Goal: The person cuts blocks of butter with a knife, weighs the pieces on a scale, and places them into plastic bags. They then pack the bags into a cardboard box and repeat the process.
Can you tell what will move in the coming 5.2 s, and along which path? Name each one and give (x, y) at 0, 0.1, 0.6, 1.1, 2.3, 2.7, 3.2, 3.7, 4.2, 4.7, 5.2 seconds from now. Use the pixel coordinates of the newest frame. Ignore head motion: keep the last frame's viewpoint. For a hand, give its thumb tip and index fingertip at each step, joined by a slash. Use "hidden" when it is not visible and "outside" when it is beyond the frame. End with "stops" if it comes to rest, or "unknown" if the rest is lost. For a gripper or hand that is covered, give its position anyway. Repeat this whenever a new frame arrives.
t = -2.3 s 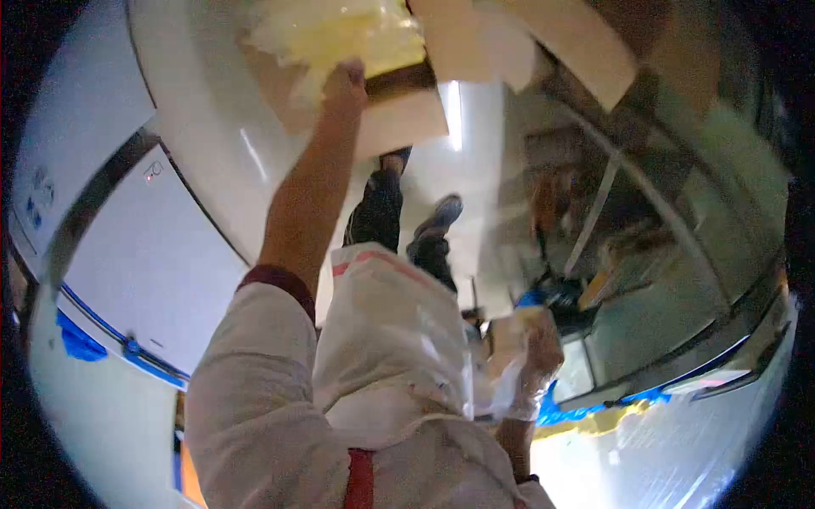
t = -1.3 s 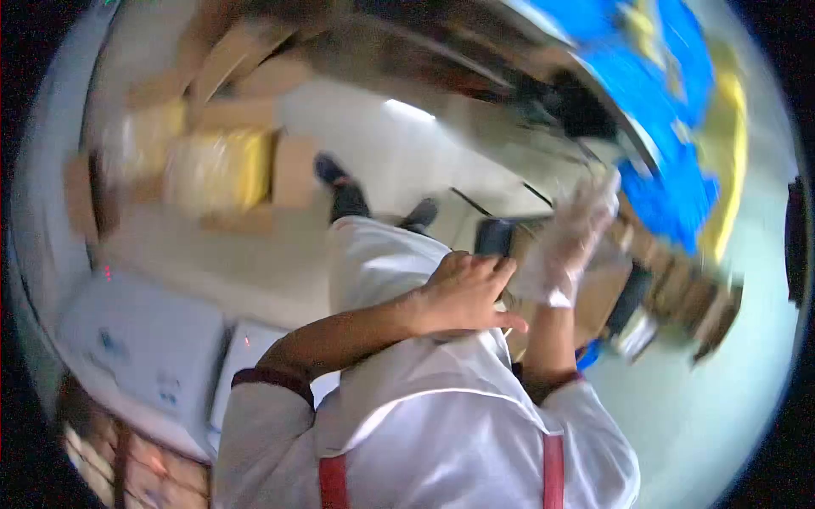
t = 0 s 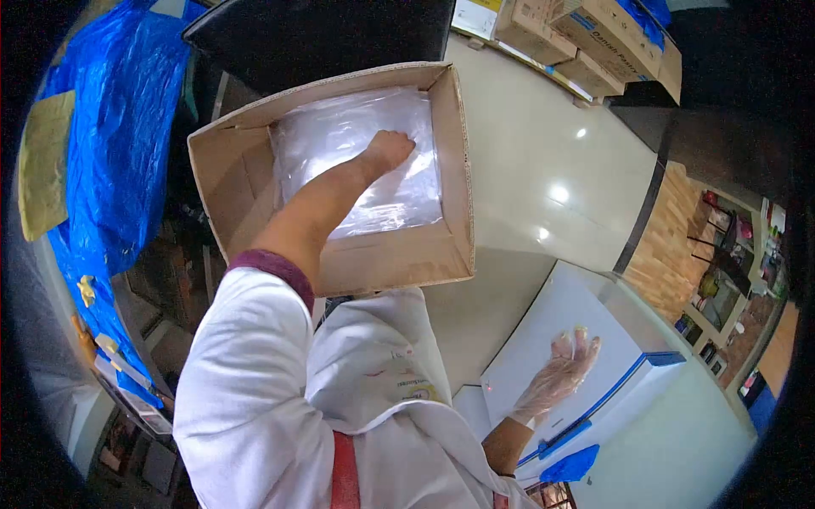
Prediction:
clear plastic bag: (359, 163) (363, 164) (197, 353) (132, 439) (120, 401) stops
blue plastic sheet: (102, 299) (102, 299) (102, 299) (102, 299) (102, 299) (113, 312) (110, 282) (96, 261) (81, 266) stops
left hand: (401, 150)/(405, 149) (402, 149)/(401, 148) (179, 418)/(173, 412) (122, 480)/(121, 478) (159, 438)/(158, 437) (166, 409)/(168, 406) (147, 378)/(151, 376) (124, 359)/(129, 358) (120, 369)/(124, 370) (42, 322)/(42, 323) (73, 303)/(73, 298)
right hand: (592, 356)/(595, 337) (591, 355)/(594, 335) outside/(705, 394) unknown

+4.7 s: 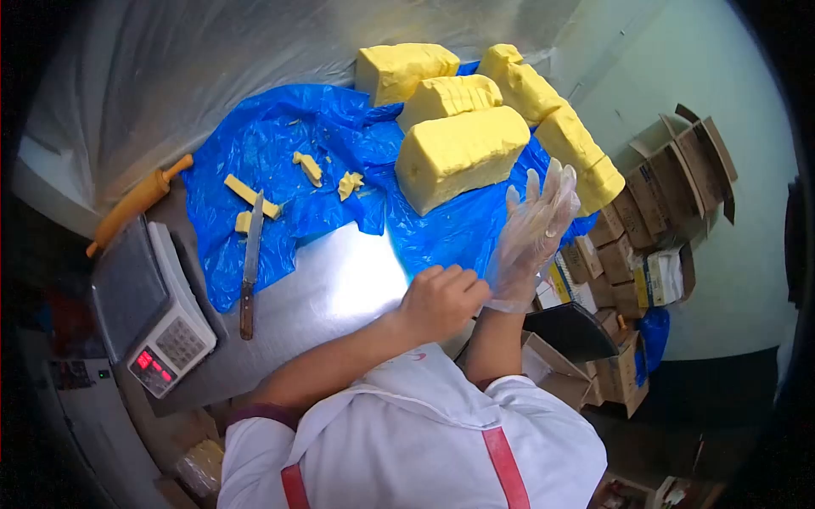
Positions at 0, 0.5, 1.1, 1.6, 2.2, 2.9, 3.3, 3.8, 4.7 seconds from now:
clear plastic bag: (127, 286) (127, 286) (127, 286) (127, 286) (127, 286) (127, 286) (127, 286) (127, 286) (150, 283)
rounded butter slab: hidden (455, 164) (435, 166) (426, 159) (441, 195) (346, 258) (358, 283) (314, 316) (304, 313)
digital weighing scale: (149, 307) (149, 307) (149, 307) (149, 307) (149, 307) (151, 305) (155, 299) (164, 295) (170, 304)
left hand: (482, 301)/(473, 296) (424, 298)/(421, 291) (321, 317)/(319, 318) (313, 318)/(313, 320) (170, 375)/(174, 370) (140, 362)/(128, 353) (99, 366)/(93, 362) (116, 337)/(118, 330) (195, 284)/(172, 267)
right hand: (583, 202)/(566, 171) (458, 181)/(461, 111) (449, 181)/(413, 125) (392, 169)/(388, 138) (487, 182)/(488, 159) (363, 274)/(392, 221) (383, 303)/(385, 261) (338, 336)/(322, 324) (324, 339)/(328, 299)

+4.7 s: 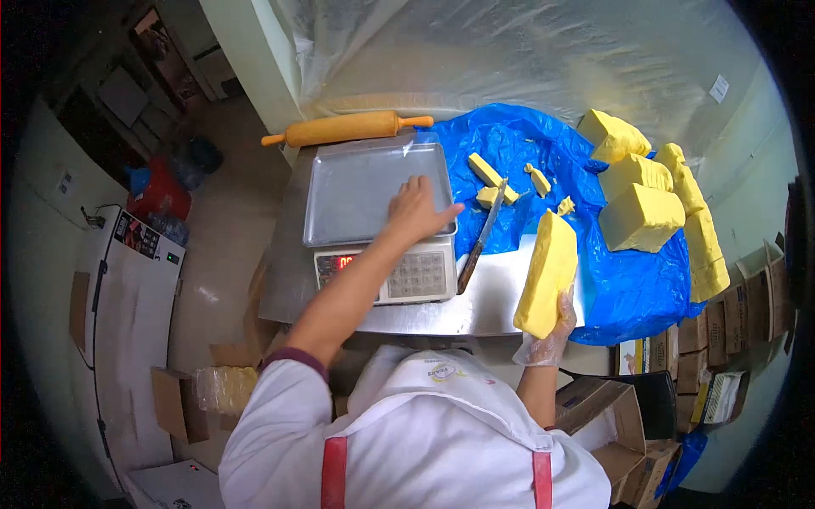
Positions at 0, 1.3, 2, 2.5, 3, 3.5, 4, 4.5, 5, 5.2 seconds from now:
clear plastic bag: (379, 191) (391, 195) (397, 219) (485, 207) (456, 174) (435, 196) (424, 218) (449, 219) (485, 198) (486, 201)
rounded butter slab: (546, 274) (536, 280) (439, 282) (430, 246) (458, 218) (441, 226) (412, 243) (437, 223) (481, 204) (482, 203)
left hand: (453, 212)/(430, 188) (383, 218)/(374, 226) (368, 190)/(375, 183) (464, 258)/(486, 243) (395, 255)/(364, 226) (392, 253)/(384, 259) (416, 252)/(399, 238) (502, 317)/(516, 301) (451, 262)/(434, 263) (448, 257)/(433, 263)
right hand: (565, 294)/(564, 271) (559, 297)/(556, 264) (465, 289)/(453, 240) (430, 262)/(443, 234) (481, 232)/(471, 202) (468, 233)/(465, 194) (422, 245)/(435, 206) (461, 236)/(458, 211) (498, 218)/(482, 204) (502, 220)/(488, 205)

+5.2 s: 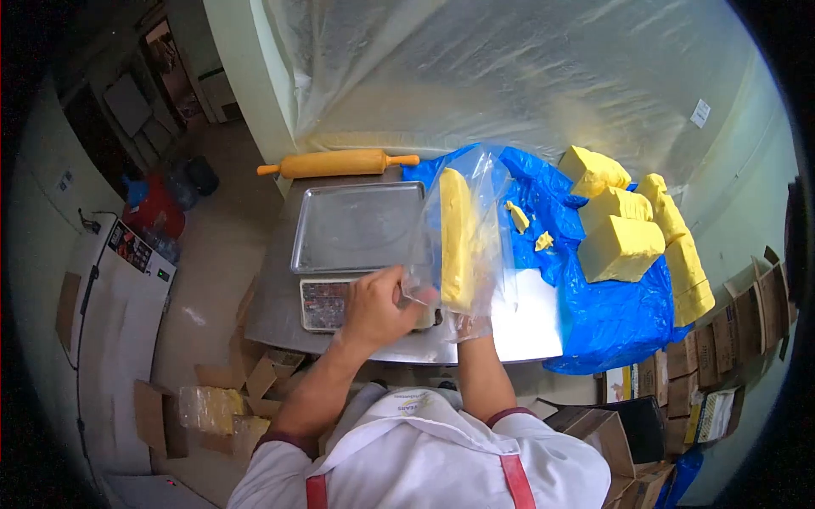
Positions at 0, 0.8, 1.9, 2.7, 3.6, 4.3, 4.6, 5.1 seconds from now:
clear plastic bag: (458, 235) (439, 245) (479, 255) (488, 308) (518, 313) (432, 308) (423, 297) (414, 300)
rounded butter slab: (456, 238) (426, 232) (495, 233) (516, 289) (487, 296) (396, 293) (377, 286) (388, 288)
left hand: (417, 285)/(404, 290) (458, 306)/(472, 270) (421, 304)/(409, 304) (478, 185)/(513, 211) (409, 196)/(459, 199) (340, 203)/(350, 211) (357, 226)/(361, 230) (355, 212)/(363, 220)
right hand: (474, 254)/(462, 239) (446, 245)/(468, 209) (478, 260)/(486, 233) (487, 316)/(505, 283) (491, 311)/(524, 272) (401, 302)/(428, 259) (379, 290)/(406, 253) (399, 291)/(414, 267)

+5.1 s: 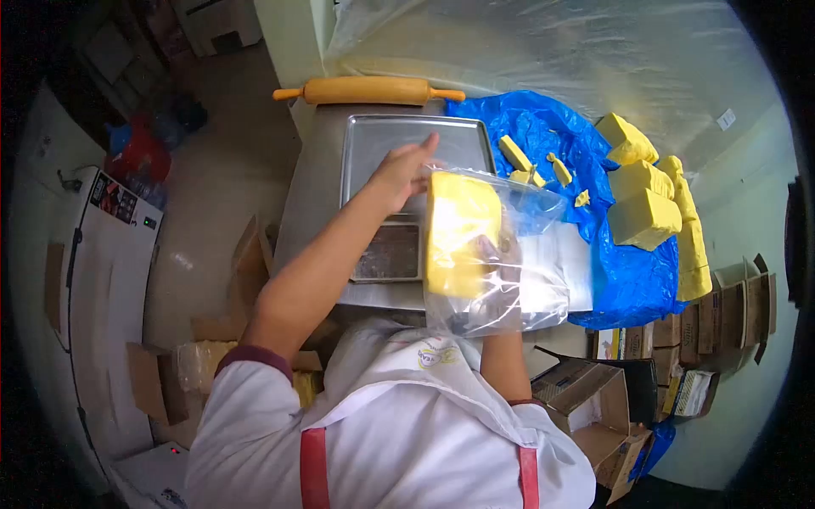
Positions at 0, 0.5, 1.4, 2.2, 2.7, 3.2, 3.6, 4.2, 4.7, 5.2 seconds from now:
clear plastic bag: (492, 249) (401, 174) (413, 189) (417, 180) stops
rounded butter slab: (461, 235) (364, 171) (392, 197) (404, 177) stops
rectangular butter slab: hidden hidden (714, 279) (678, 234) (677, 234) (683, 231) (682, 232) (685, 230) (681, 231) (710, 262)
left hand: (441, 148)/(443, 157) (398, 131)/(410, 139) (600, 246)/(607, 225) (581, 294)/(569, 278) (576, 293)/(566, 277) (576, 291)/(566, 277) (576, 290)/(566, 275) (576, 289)/(566, 273) (569, 289)/(563, 273) (567, 289)/(562, 274)
right hand: (478, 239)/(489, 214) (515, 302)/(499, 268) (713, 315)/(714, 305) (681, 211)/(676, 203) (678, 214)/(675, 204) (683, 217)/(678, 206) (675, 238)/(681, 202) (681, 239)/(680, 205) (681, 225)/(676, 221) (712, 284)/(706, 279)

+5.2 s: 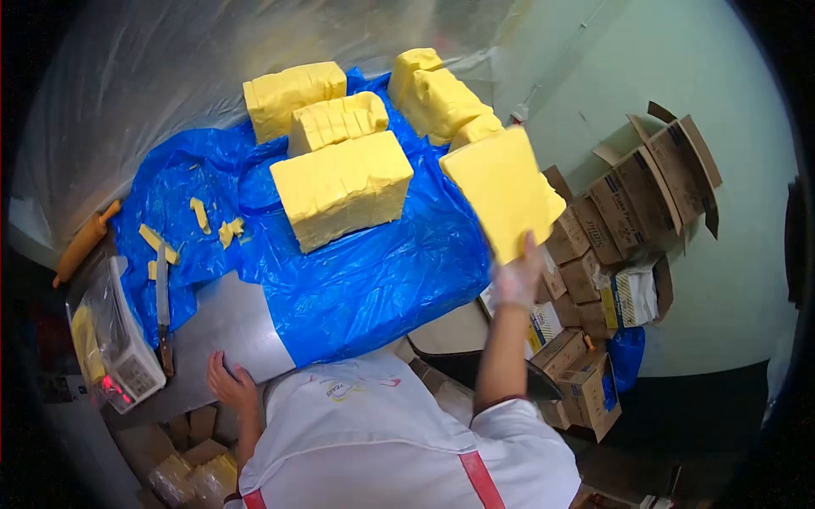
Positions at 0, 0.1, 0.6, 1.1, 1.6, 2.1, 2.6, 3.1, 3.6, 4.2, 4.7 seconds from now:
rectangular butter slab: (500, 192) (474, 219) (379, 265) (345, 292) (377, 301) (383, 321) (357, 307) (302, 328) (344, 348) (252, 408) (122, 414)
left hand: (234, 365)/(219, 352) (234, 366)/(219, 353) (235, 369)/(221, 356) (234, 367)/(221, 355) (238, 371)/(228, 356) (243, 373)/(231, 356) (288, 365)/(292, 365) (233, 393)/(238, 389) (212, 418)/(216, 413) (105, 413)/(82, 400) (80, 384)/(75, 367)
right hand: (530, 228)/(520, 216) (497, 255)/(484, 235) (417, 300)/(422, 272) (388, 292)/(351, 291) (410, 315)/(407, 305) (393, 359)/(399, 333) (385, 329)/(392, 300) (338, 354)/(380, 305) (365, 367)/(368, 350) (274, 443)/(274, 409) (126, 436)/(127, 413)

